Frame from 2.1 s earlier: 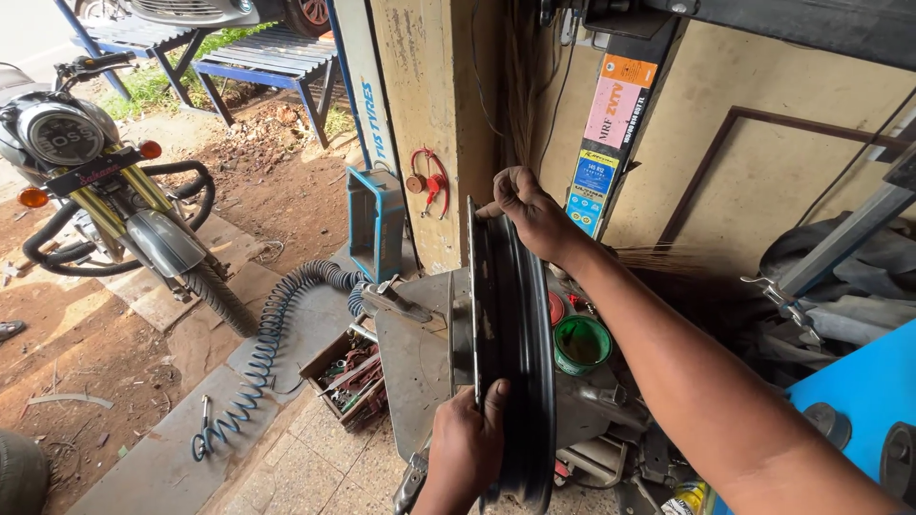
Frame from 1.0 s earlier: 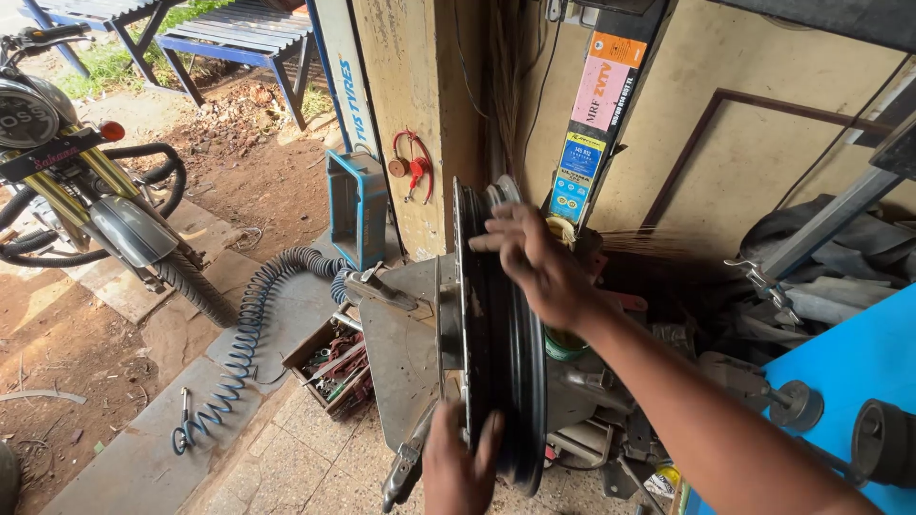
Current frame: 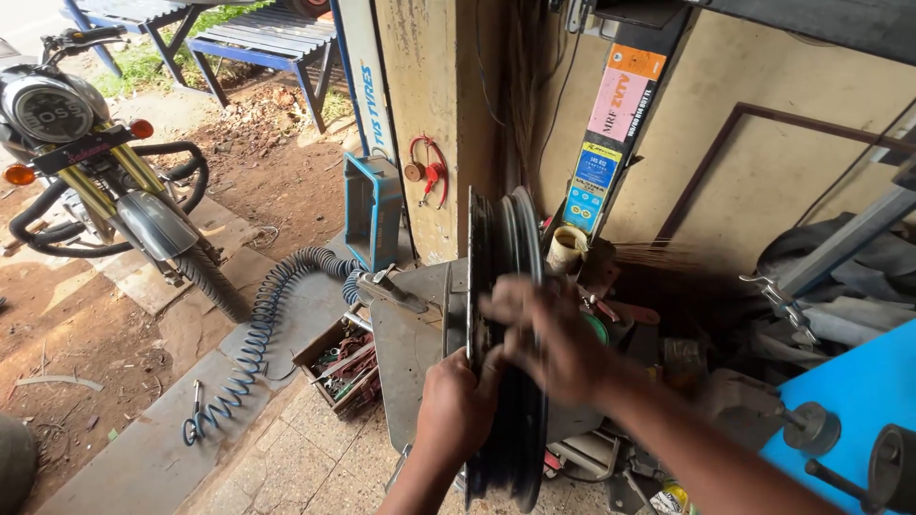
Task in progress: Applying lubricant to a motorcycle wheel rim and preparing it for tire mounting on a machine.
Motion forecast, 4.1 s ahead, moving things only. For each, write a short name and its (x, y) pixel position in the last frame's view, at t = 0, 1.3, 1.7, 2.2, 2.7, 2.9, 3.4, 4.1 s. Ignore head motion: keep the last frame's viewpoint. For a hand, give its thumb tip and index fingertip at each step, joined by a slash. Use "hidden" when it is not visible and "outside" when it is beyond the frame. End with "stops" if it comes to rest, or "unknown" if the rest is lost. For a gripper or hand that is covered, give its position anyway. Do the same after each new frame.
black motorcycle wheel rim: (502, 348) (509, 356) (505, 346) (508, 351) (507, 353) (511, 344) (505, 344) (481, 331)
left hand: (501, 348)/(483, 376) (508, 384)/(491, 407) (508, 385)/(493, 397) (515, 389)/(499, 394) (509, 482)/(491, 468) (508, 452)/(497, 450) (511, 392)/(495, 406) (481, 422)/(470, 415)
right hand: (509, 335)/(501, 289) (518, 186)/(503, 206) (505, 391)/(503, 317) (475, 283)/(492, 235) (478, 317)/(502, 251) (483, 245)/(494, 221) (473, 329)/(494, 262) (576, 373)/(579, 316)

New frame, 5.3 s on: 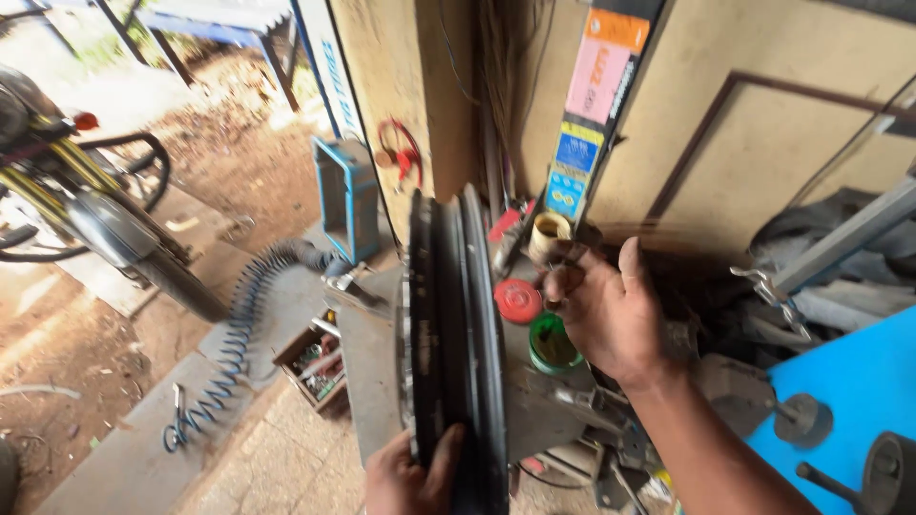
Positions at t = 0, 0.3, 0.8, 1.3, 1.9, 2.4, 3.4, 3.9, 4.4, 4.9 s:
black motorcycle wheel rim: (452, 351) (467, 369) (465, 381) (464, 388) (466, 390) (466, 389) (468, 386) (466, 390) (465, 386) (465, 382)
left hand: (456, 430)/(450, 421) (464, 413)/(454, 416) (473, 424)/(455, 439) (475, 433)/(455, 451) (475, 436)/(459, 453) (477, 437)/(460, 454) (479, 434)/(456, 442) (481, 430)/(455, 446) (478, 430)/(458, 438) (475, 448)/(454, 453)
right hand: (627, 243)/(550, 250) (498, 230)/(459, 218) (455, 284)/(466, 241) (421, 411)/(444, 312) (435, 169)/(456, 167) (460, 279)/(456, 251) (443, 449)/(465, 324) (472, 327)/(466, 266) (475, 318)/(455, 256) (464, 283)/(455, 247)

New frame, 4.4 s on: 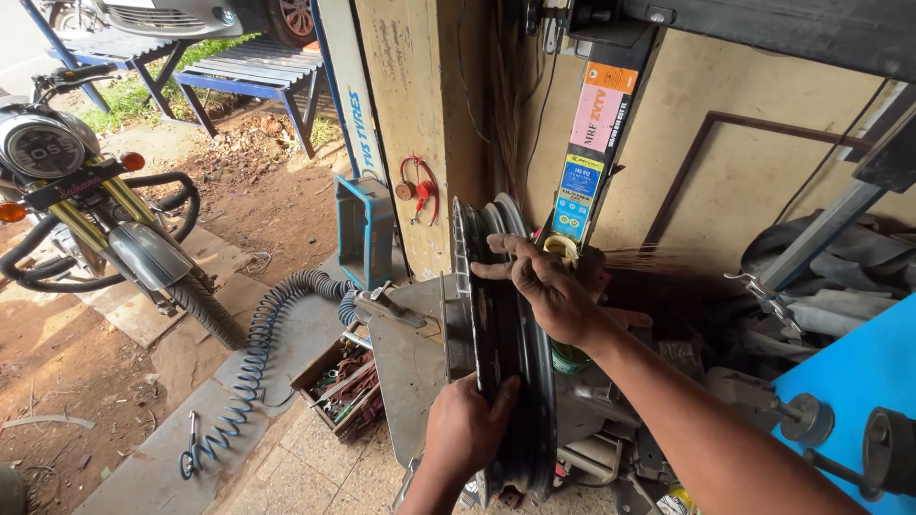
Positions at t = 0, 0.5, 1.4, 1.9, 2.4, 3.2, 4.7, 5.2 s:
black motorcycle wheel rim: (504, 348) (504, 343) (498, 348) (494, 346) (495, 349) (492, 349) (495, 350) (484, 347)
left hand: (517, 380)/(498, 394) (511, 408)/(491, 418) (491, 358)/(479, 386) (507, 367)/(492, 383) (507, 371)/(491, 389) (502, 375)/(486, 391) (508, 376)/(492, 387) (489, 443)/(482, 437)
right hand: (521, 269)/(496, 236) (511, 247)/(496, 231) (492, 187)/(484, 210) (489, 296)/(486, 262) (502, 212)/(492, 200) (491, 177)/(470, 189) (503, 306)/(502, 297) (493, 320)/(488, 284)

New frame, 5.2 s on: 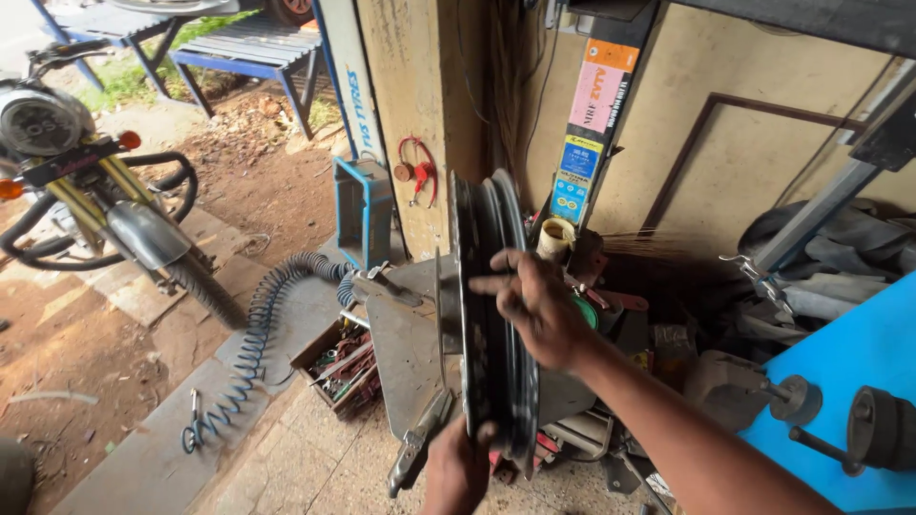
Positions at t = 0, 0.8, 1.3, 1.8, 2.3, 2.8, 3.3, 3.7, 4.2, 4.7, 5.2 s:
black motorcycle wheel rim: (491, 323) (496, 326) (501, 334) (494, 334) (494, 333) (499, 332) (494, 327) (498, 326) (493, 307) (472, 303) (487, 295)
left hand: (493, 418)/(486, 412) (502, 301)/(470, 318) (493, 414)/(468, 413) (499, 337)/(473, 367) (503, 331)/(478, 356) (503, 345)/(483, 366) (500, 340)/(479, 359) (492, 364)/(476, 350) (485, 370)/(482, 366) (463, 388)/(454, 375) (498, 364)/(490, 363)
right hand: (502, 294)/(497, 260) (507, 296)/(498, 260) (528, 156)/(512, 165) (515, 135)/(508, 166) (498, 291)/(497, 249) (494, 137)/(505, 162) (490, 312)/(488, 265) (469, 324)/(493, 264) (594, 311)/(607, 280) (560, 358)/(565, 317) (563, 354)/(569, 316)

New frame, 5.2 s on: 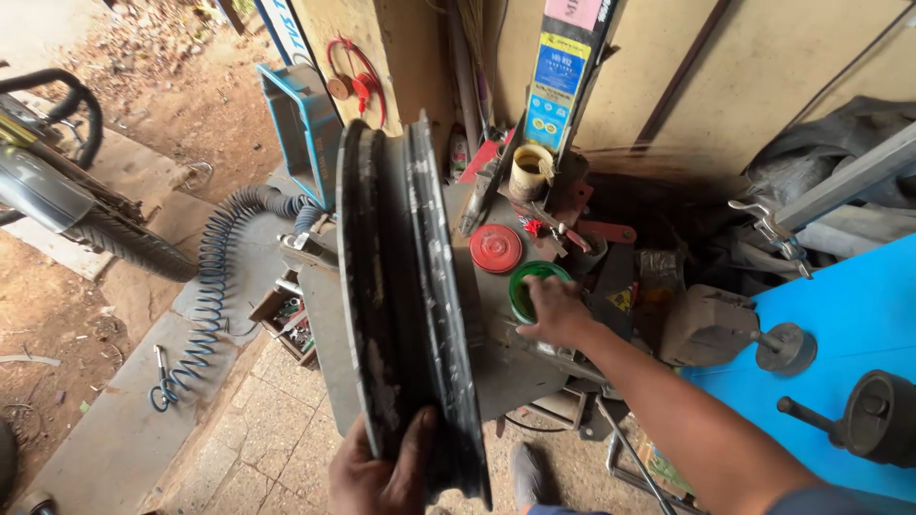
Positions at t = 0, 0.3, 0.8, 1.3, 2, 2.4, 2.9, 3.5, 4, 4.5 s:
black motorcycle wheel rim: (408, 312) (413, 312) (443, 376) (431, 378) (433, 380) (437, 375) (440, 371) (439, 386) (440, 390) (438, 375)
left hand: (423, 414)/(417, 404) (428, 455)/(420, 428) (418, 393)/(413, 429) (411, 393)/(411, 428) (417, 383)/(413, 421) (425, 410)/(428, 404) (426, 390)/(419, 418) (428, 382)/(412, 418) (439, 389)/(419, 418) (454, 482)/(435, 454)
right hand: (525, 327)/(531, 280) (596, 234)/(556, 243) (493, 78)/(436, 97) (370, 85)/(400, 123) (389, 218)/(411, 203) (359, 459)/(359, 295) (378, 68)/(402, 74) (417, 191)/(423, 196) (422, 316)/(423, 265) (422, 362)/(419, 270)

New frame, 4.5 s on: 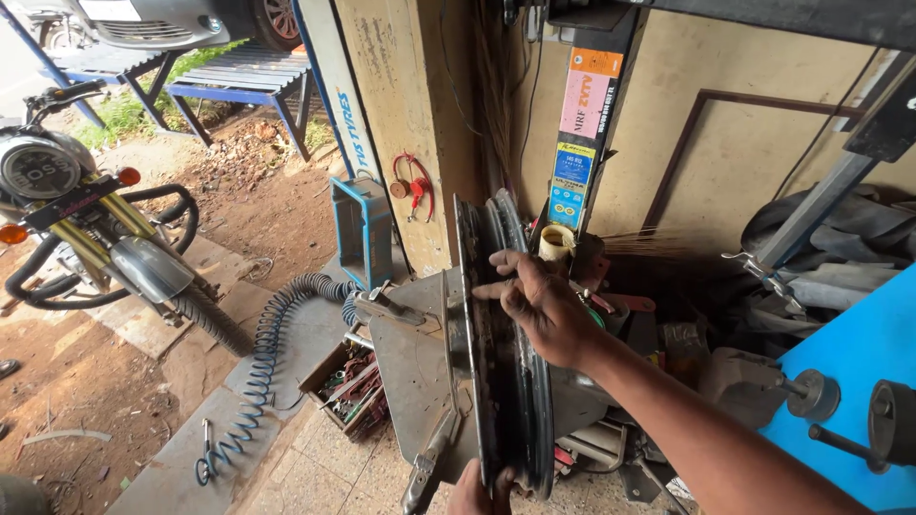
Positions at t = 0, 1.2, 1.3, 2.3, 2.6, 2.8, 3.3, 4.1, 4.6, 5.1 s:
black motorcycle wheel rim: (502, 343) (501, 339) (499, 340) (494, 338) (493, 331) (495, 331) (496, 333) (481, 344) (470, 344) (459, 338)
left hand: (510, 454)/(492, 436) (517, 321)/(478, 360) (518, 336)/(487, 361) (453, 306)/(465, 354) (451, 307)/(465, 355) (452, 326)/(462, 374) (453, 314)/(465, 359) (454, 316)/(473, 357) (451, 327)/(462, 364) (445, 326)/(462, 363)
right hand: (507, 291)/(494, 259) (505, 272)/(487, 245) (502, 292)/(487, 251) (496, 170)/(485, 175) (504, 260)/(483, 230) (509, 166)/(497, 181) (504, 154)/(490, 181) (551, 307)/(528, 265) (514, 149)/(506, 159) (514, 413)/(500, 348)

